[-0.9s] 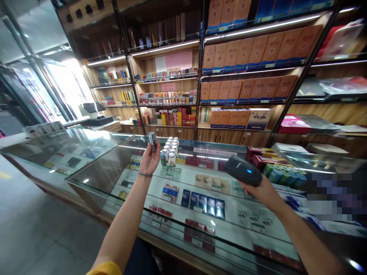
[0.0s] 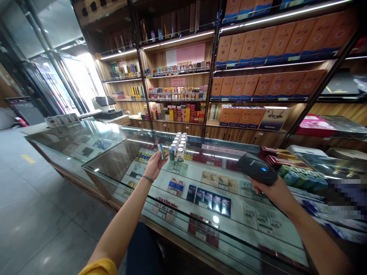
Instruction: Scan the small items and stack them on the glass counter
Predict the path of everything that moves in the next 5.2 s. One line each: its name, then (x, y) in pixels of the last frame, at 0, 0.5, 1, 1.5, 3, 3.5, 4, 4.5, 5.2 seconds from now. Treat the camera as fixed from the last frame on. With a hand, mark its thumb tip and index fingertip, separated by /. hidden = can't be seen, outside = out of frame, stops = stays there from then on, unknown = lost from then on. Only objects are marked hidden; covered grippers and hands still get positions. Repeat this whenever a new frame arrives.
black barcode scanner: (257, 170) (258, 170) (258, 169) (317, 162) (283, 159) (236, 176) (232, 180) (239, 174) (242, 172)
small teal mint tin: (162, 151) (169, 155) stops
small teal mint tin: hidden hidden hidden hidden (217, 155) (201, 158) (200, 157) (197, 151) (167, 156)
left hand: (161, 151)/(164, 152) (174, 160)/(168, 157) (175, 159)/(167, 155) (218, 157)/(214, 148) (215, 153)/(214, 146) (201, 152)/(203, 148) (199, 151)/(203, 148) (195, 145)/(194, 140) (170, 158)/(165, 148)
right hand: (249, 179)/(254, 184) (248, 179)/(255, 184) (249, 178)/(256, 182) (302, 172)/(308, 175) (272, 169)/(275, 172) (239, 187)/(234, 170) (237, 191)/(230, 174) (241, 185)/(238, 169) (241, 183)/(241, 167)

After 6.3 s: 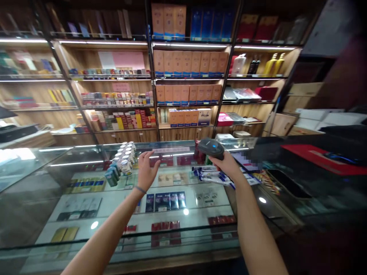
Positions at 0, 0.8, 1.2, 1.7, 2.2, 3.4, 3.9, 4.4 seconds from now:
black barcode scanner: (211, 149) (235, 149) (232, 147) (212, 147) (181, 173) (186, 166) stops
small green mint tin: hidden (210, 157) (205, 154) (165, 156) (151, 161) (149, 154) (125, 169) (123, 173)
left hand: (158, 161)/(154, 151) (209, 160)/(210, 151) (206, 156)/(206, 150) (162, 153)/(161, 149) (150, 156)/(151, 151) (148, 152)/(146, 146) (131, 169)/(125, 167) (131, 176)/(125, 173)
right hand: (208, 158)/(210, 157) (233, 159)/(236, 159) (229, 156)/(233, 157) (207, 155)/(210, 157) (186, 181)/(181, 169) (188, 175)/(185, 162) stops

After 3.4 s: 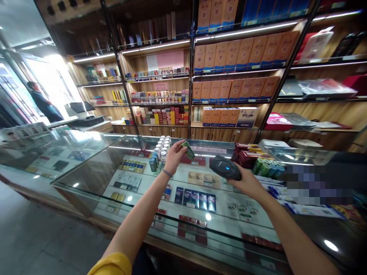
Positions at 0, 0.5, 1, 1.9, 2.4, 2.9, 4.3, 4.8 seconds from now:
black barcode scanner: (225, 168) (225, 168) (226, 168) (227, 169) (228, 169) (230, 170) (266, 157) (306, 162)
small green mint tin: (188, 150) (165, 159) (162, 162) (146, 164) (140, 155) (148, 156) stops
left hand: (187, 147)/(185, 141) (170, 161)/(165, 157) (169, 166)/(164, 162) (152, 165)/(146, 159) (146, 156)/(140, 153) (150, 160)/(149, 153) (177, 147)/(176, 140) (261, 172)/(267, 158)
right hand: (227, 179)/(224, 164) (227, 178)/(224, 163) (227, 178)/(225, 165) (228, 178)/(227, 165) (229, 178)/(228, 165) (229, 178)/(228, 167) (260, 166)/(260, 162) (303, 173)/(302, 168)

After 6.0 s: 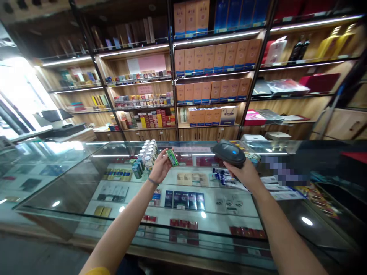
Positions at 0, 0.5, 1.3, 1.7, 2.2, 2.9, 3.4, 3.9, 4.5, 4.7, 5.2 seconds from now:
black barcode scanner: (229, 154) (199, 176) (202, 173) (206, 168) (208, 167) (210, 168) (210, 169) (210, 168) (220, 159) (251, 149) (305, 166)
small green mint tin: (172, 157) (165, 161) (167, 161) (170, 164) (143, 163) (127, 170) (129, 169) (130, 167) stops
left hand: (169, 154)/(169, 149) (163, 157)/(165, 151) (165, 158)/(166, 151) (170, 161)/(170, 155) (141, 156)/(139, 148) (130, 166)/(127, 162) (128, 171)/(130, 165) (131, 171)/(130, 163) (145, 157)/(142, 150) (185, 155)/(184, 148) (236, 163)/(238, 151)
right hand: (223, 163)/(225, 163) (204, 186)/(198, 171) (206, 184)/(201, 170) (207, 179)/(205, 163) (208, 176)/(206, 163) (208, 177)/(208, 165) (210, 178)/(209, 167) (209, 177)/(210, 166) (219, 167)/(219, 159) (245, 160)/(249, 159) (296, 177)/(303, 177)

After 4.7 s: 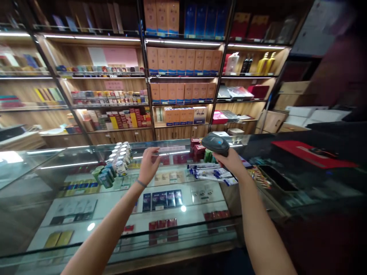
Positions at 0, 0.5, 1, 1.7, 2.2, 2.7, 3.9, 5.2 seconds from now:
black barcode scanner: (216, 144) (250, 155) (260, 156) (217, 158) (227, 183) hidden (174, 166) (175, 165)
small green mint tin: hidden (208, 154) (208, 155) (158, 157) (158, 162) (161, 162) (127, 153) (94, 181)
left hand: (160, 156)/(159, 149) (206, 158)/(207, 147) (207, 157)/(208, 152) (154, 155)/(153, 150) (156, 159)/(156, 151) (157, 159)/(159, 150) (121, 150)/(120, 142) (98, 186)/(94, 178)
right hand: (211, 154)/(214, 153) (246, 164)/(250, 163) (254, 165)/(257, 167) (218, 167)/(220, 158) (227, 192)/(223, 175) unknown

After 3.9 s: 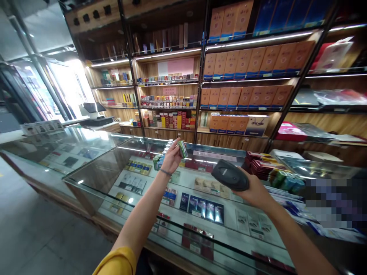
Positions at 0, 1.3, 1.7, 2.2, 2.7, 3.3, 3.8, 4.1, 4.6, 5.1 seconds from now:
black barcode scanner: (230, 176) (229, 175) (229, 174) (251, 162) (311, 172) (345, 175) (329, 171) (271, 175) (242, 192) (246, 190)
small green mint tin: (182, 149) (152, 165) stops
small green mint tin: hidden hidden hidden hidden (289, 179) (288, 176) (271, 162) (222, 159) (206, 161) (206, 161)
left hand: (178, 145)/(178, 138) (154, 171)/(152, 163) (156, 171)/(152, 162) (176, 164)/(174, 156) (248, 182)/(250, 174) (272, 179)/(284, 173) (256, 163)/(254, 153) (214, 157)/(211, 150) (201, 157)/(202, 150) (201, 157)/(201, 150)
right hand: (231, 186)/(226, 168) (231, 185)/(227, 168) (231, 184)/(227, 168) (251, 174)/(249, 158) (306, 184)/(307, 178) (333, 185)/(341, 190) (315, 180)/(322, 184) (269, 186)/(267, 175) (248, 204)/(239, 187) (250, 201)/(241, 183)

